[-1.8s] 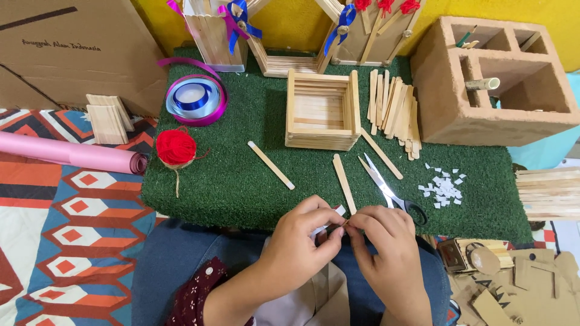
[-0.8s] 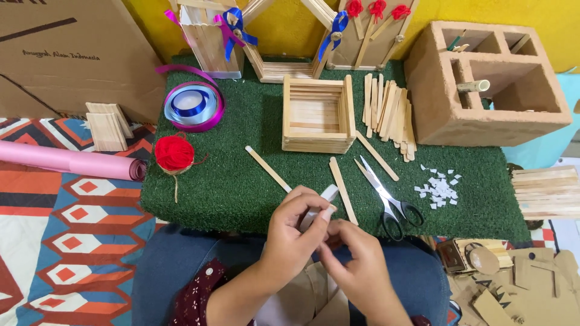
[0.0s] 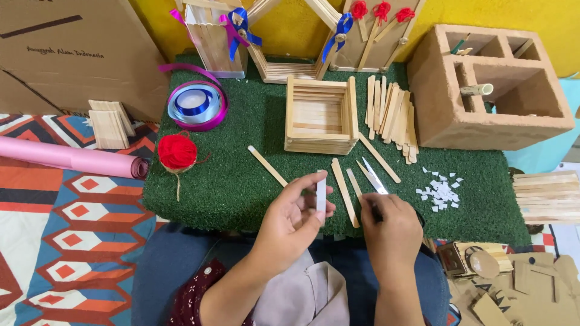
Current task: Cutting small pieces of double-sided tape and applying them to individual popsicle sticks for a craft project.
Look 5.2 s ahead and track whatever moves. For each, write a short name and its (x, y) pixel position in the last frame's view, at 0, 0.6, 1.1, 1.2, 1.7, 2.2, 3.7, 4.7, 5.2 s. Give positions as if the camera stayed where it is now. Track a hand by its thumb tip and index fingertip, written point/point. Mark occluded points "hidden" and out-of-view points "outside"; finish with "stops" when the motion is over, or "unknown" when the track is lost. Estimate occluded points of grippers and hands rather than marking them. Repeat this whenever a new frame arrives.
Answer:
double-sided tape roll: (321, 197) (334, 192) (326, 205) (324, 204) (322, 204) (314, 219) (327, 230) (346, 245) (276, 199)
black-handled scissors: (379, 187) (379, 187) (386, 196) (386, 196) (397, 189) (356, 238) (393, 196) (386, 192) (386, 192)
wooden popsicle stick: (355, 187) (360, 198) (360, 198) (360, 198) (360, 198) (360, 198) (360, 198) (360, 198) (362, 190)
left hand: (323, 219)/(325, 175) (335, 227)/(348, 209) (319, 205)/(328, 186) (317, 202)/(324, 186) (315, 212)/(325, 191) (312, 229)/(325, 213) (324, 244)/(336, 213) (345, 258)/(337, 168) (318, 208)/(318, 169)
right hand: (366, 203)/(367, 201) (346, 227)/(348, 214) (392, 233)/(400, 206) (393, 222)/(399, 207) (412, 229)/(414, 199) (359, 277)/(367, 237) (401, 225)/(413, 205) (372, 226)/(374, 224) (375, 212)/(382, 202)

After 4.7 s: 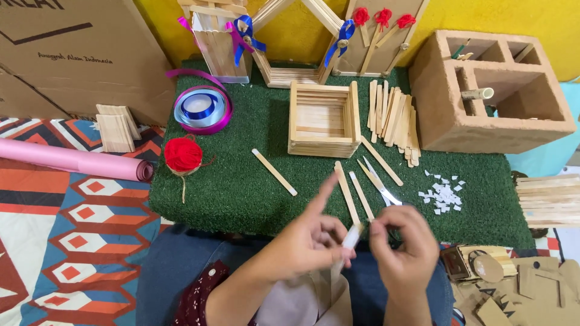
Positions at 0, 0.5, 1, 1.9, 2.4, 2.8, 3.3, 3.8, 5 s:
double-sided tape roll: (347, 246) (278, 201) (288, 207) (293, 207) (291, 208) (291, 209) (292, 212) (291, 213) (290, 206)
wooden popsicle stick: (362, 198) (363, 192) (322, 207) (322, 213) (321, 216) (321, 217) (322, 222) (322, 224) (358, 184)
left hand: (347, 260)/(339, 171) (320, 210)/(320, 172) (329, 208)/(340, 197) (333, 216)/(343, 206) (333, 218)/(342, 207) (333, 218)/(343, 209) (336, 224)/(346, 214) (336, 226)/(346, 216) (313, 226)/(313, 180)
right hand: (373, 228)/(376, 226) (376, 214)/(384, 204) (379, 224)/(382, 220) (359, 227)/(363, 225) (361, 226)/(366, 225) (358, 227)/(362, 226) (362, 228)/(365, 228) (360, 228)/(365, 229) (366, 212)/(372, 211)

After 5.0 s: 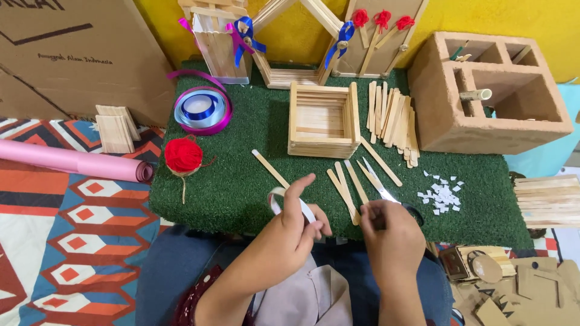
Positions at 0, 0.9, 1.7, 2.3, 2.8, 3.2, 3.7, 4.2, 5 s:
double-sided tape roll: (290, 206) (322, 210) (317, 206) (329, 202) (329, 209) (328, 228) (331, 231) (323, 220) (334, 232)
black-handled scissors: (385, 193) (385, 193) (385, 193) (386, 196) (400, 206) (364, 238) (366, 243) (417, 200) (382, 199)
left hand: (312, 226)/(313, 179) (337, 253)/(353, 206) (342, 246)/(356, 204) (326, 212)/(337, 197) (325, 217)/(334, 200) (325, 235)/(337, 221) (326, 241)/(339, 231) (317, 226)/(327, 206) (333, 234)/(343, 207)
right hand: (365, 212)/(371, 211) (342, 239)/(348, 222) (341, 238)/(348, 232) (394, 226)/(403, 209) (412, 245)/(406, 209) (376, 272)/(370, 237) (384, 269)/(372, 242) (421, 233)/(446, 202) (384, 231)/(396, 223)

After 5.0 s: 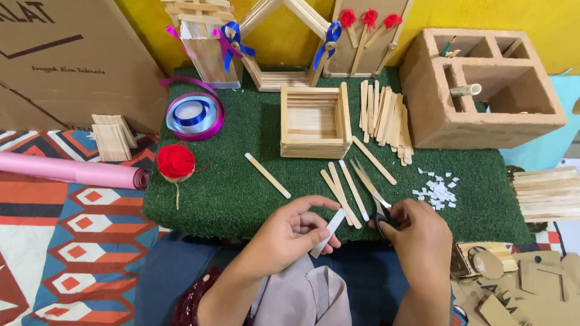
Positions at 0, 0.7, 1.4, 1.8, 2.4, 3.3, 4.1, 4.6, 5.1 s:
double-sided tape roll: (329, 232) (335, 237) (321, 221) (275, 184) (281, 195) (258, 189) (271, 197) (283, 198) (290, 200)
wooden popsicle stick: (341, 193) (341, 193) (341, 193) (341, 193) (330, 191) (228, 193) (241, 200) (254, 206) (266, 204)
wooden popsicle stick: (341, 199) (341, 199) (341, 199) (328, 195) (319, 237) (317, 246) (327, 205) (325, 189) (325, 189)
left hand: (327, 235)/(338, 207) (333, 239)/(346, 210) (317, 228)/(310, 171) (256, 189)/(256, 169) (255, 189)/(262, 179) (252, 194)/(261, 181) (267, 197)/(283, 190) (279, 203)/(295, 196) (286, 205)/(303, 199)
right hand: (382, 229)/(393, 220) (375, 227)/(373, 213) (382, 224)/(385, 225) (346, 223)/(352, 211) (349, 224)/(354, 210) (313, 241)/(317, 213) (326, 215)/(336, 223) (312, 216)/(324, 206) (308, 231)/(321, 202)

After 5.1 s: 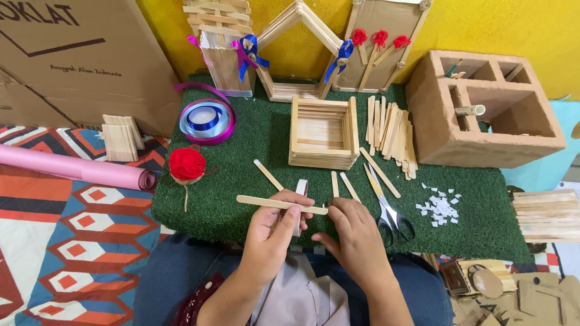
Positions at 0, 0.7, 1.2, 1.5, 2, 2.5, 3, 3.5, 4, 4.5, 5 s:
double-sided tape roll: (300, 204) (328, 210) (331, 211) (333, 211) (333, 210) (331, 210) (330, 208) (324, 216) (319, 211) (337, 211) (319, 214)
wooden popsicle stick: (282, 205) (315, 233) (321, 234) (321, 235) (321, 235) (318, 231) (316, 232) (363, 189) (345, 196) stops
left hand: (296, 209)/(312, 204) (337, 237)/(345, 231) (342, 238)/(349, 233) (343, 237)/(350, 234) (343, 237)/(350, 234) (339, 234)/(347, 233) (338, 234)/(345, 232) (326, 231)/(328, 189) (322, 231)/(330, 214) (334, 247)/(344, 217) (318, 226)/(324, 208)
right hand: (313, 236)/(328, 208) (355, 245)/(355, 246) (355, 244)/(358, 246) (356, 242)/(359, 242) (357, 239)/(358, 242) (356, 242)/(357, 244) (351, 238)/(376, 244) (382, 226)/(387, 218) (352, 222)/(363, 223) (342, 242)/(348, 233) (386, 231)/(393, 210)

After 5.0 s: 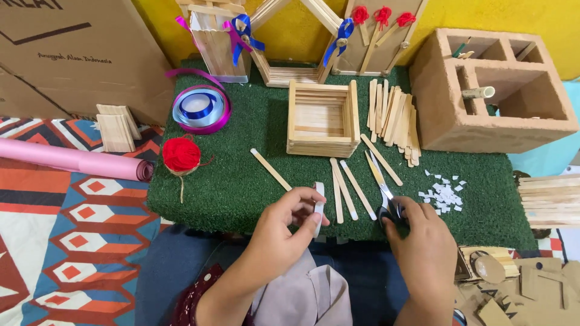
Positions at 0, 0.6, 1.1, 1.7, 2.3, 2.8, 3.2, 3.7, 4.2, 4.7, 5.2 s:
double-sided tape roll: (318, 208) (321, 222) (324, 247) (326, 250) (321, 229) (330, 242) (341, 248) (344, 258) (288, 185) (299, 206) (299, 211)
black-handled scissors: (384, 191) (380, 225) (364, 248) (364, 252) (405, 201) (397, 198) stops
wooden popsicle stick: (344, 189) (344, 189) (344, 189) (344, 189) (344, 189) (344, 189) (344, 189) (344, 189) (347, 188) (328, 203) (334, 226)
left hand: (317, 221)/(323, 202) (323, 232)/(331, 211) (326, 251)/(337, 236) (328, 256)/(339, 243) (316, 243)/(330, 210) (334, 243)/(345, 211) (342, 252)/(354, 219) (345, 262)/(355, 224) (272, 190)/(264, 158) (334, 217)/(320, 181) (332, 240)/(343, 223)
right hand: (389, 224)/(396, 202) (394, 266)/(386, 226) (390, 282)/(373, 246) (389, 281)/(370, 250) (413, 236)/(430, 201) (393, 229)/(416, 218) (362, 234)/(368, 218) (356, 233)/(363, 228) (354, 223)/(363, 208) (344, 247)/(345, 240) (367, 252)/(372, 245)

